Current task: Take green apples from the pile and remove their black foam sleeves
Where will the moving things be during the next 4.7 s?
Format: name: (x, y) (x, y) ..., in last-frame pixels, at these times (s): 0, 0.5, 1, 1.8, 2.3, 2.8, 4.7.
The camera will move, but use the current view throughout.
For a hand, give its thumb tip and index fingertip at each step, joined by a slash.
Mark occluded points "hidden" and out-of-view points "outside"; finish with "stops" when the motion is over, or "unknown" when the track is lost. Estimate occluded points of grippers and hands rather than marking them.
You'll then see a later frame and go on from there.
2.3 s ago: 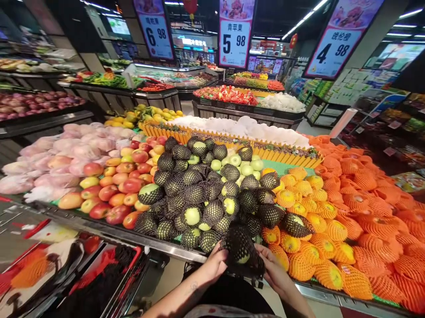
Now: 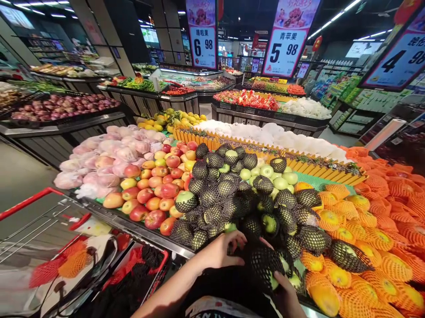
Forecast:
green apple: (267, 269) (209, 245) (219, 190) (229, 163) (232, 168) stops
black foam sleeve: (266, 267) (207, 245) (219, 190) (229, 163) (232, 168) stops
left hand: (244, 269)/(247, 243) (196, 271)/(210, 224) (218, 198)/(217, 175) (236, 173)/(234, 157) (142, 183)/(127, 173) (125, 312)/outside unknown
right hand: (275, 269)/(257, 251) (212, 250)/(201, 240) (214, 262)/(215, 227) (222, 281)/(222, 247) (220, 267)/(210, 246) (231, 273)/(212, 265) unknown

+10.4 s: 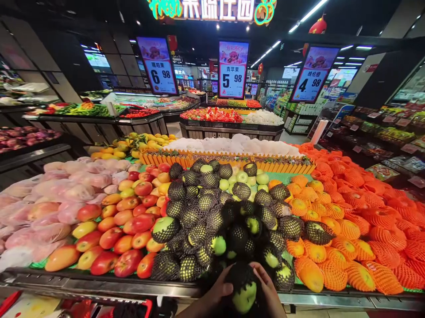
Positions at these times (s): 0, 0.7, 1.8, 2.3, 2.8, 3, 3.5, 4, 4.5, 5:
green apple: (242, 288) (200, 275) (220, 278) (223, 198) (227, 193) stops
black foam sleeve: (240, 281) (201, 273) (218, 278) (223, 198) (227, 193) stops
green apple: hidden hidden hidden hidden (244, 177) (244, 177) (244, 177) (244, 177) (244, 176) (259, 201)
left hand: (231, 288)/(243, 267) (187, 283)/(191, 275) (205, 305)/(225, 258) (226, 208)/(225, 187) (225, 200)/(236, 188) (229, 198)/(235, 186) (270, 227)/(273, 219) (257, 202)/(256, 196) (251, 181)/(243, 172) (265, 211)/(257, 190)
right hand: (256, 270)/(250, 268) (196, 285)/(201, 260) (233, 293)/(223, 276) (271, 278)/(255, 251) (302, 255)/(284, 239) (288, 244)/(278, 234) (277, 208)/(279, 199) (279, 215)/(277, 200) (280, 216)/(277, 201) (282, 222)/(281, 204)

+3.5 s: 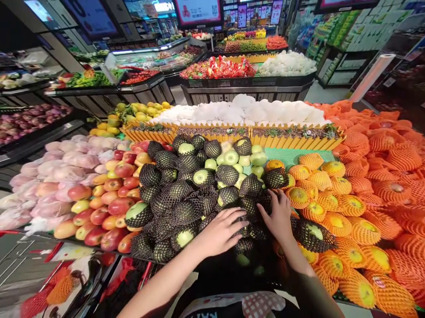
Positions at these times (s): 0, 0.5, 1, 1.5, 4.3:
green apple: (231, 157) (231, 157) (231, 156) (225, 202) (108, 314)
left hand: (239, 233)/(247, 222) (234, 195)/(236, 186) (239, 164)/(231, 151) (231, 217)/(226, 186) (95, 299)/(99, 291)
right hand: (261, 203)/(268, 191) (265, 209)/(266, 191) (266, 210)/(267, 192) (249, 237)/(257, 209) outside/(118, 293)

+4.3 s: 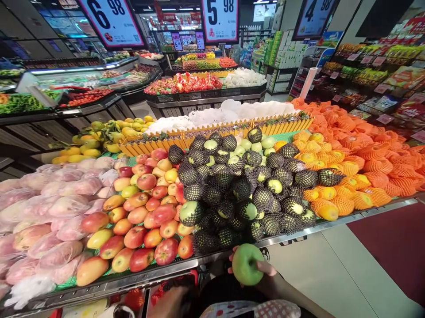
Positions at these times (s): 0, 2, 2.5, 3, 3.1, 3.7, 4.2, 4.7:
green apple: (248, 264) (334, 230) (335, 230) (318, 223) (321, 220) (324, 222) (328, 219) (320, 221)
black foam sleeve: hidden (324, 232) (326, 235) (316, 228) (321, 227) (320, 224) (324, 220) (316, 220)
left hand: (206, 285)/(202, 280) (317, 229)/(314, 217) (334, 236)/(317, 225) (297, 214)/(297, 215) (296, 213)/(304, 215) (307, 216)/(298, 213) (308, 210)/(308, 218) (299, 207)/(299, 215)
right hand: (258, 263)/(239, 254) (329, 232)/(315, 222) (338, 238)/(316, 215) unknown

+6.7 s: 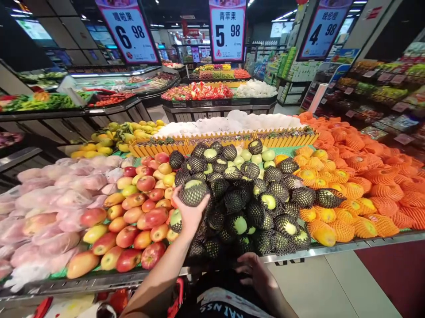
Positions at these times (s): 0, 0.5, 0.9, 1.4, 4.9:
green apple: (194, 193) (205, 174) (204, 172) (210, 172) (210, 172)
black foam sleeve: (194, 194) (205, 174) (204, 172) (210, 172) (210, 172)
left hand: (207, 195)/(181, 186) (215, 175)/(197, 170) (219, 171)/(206, 166) (220, 164)/(205, 156) (292, 265)/(286, 259)
right hand: (257, 257)/(245, 259) (261, 262)/(247, 260) (255, 253)/(243, 254) (286, 241)/(269, 248) unknown

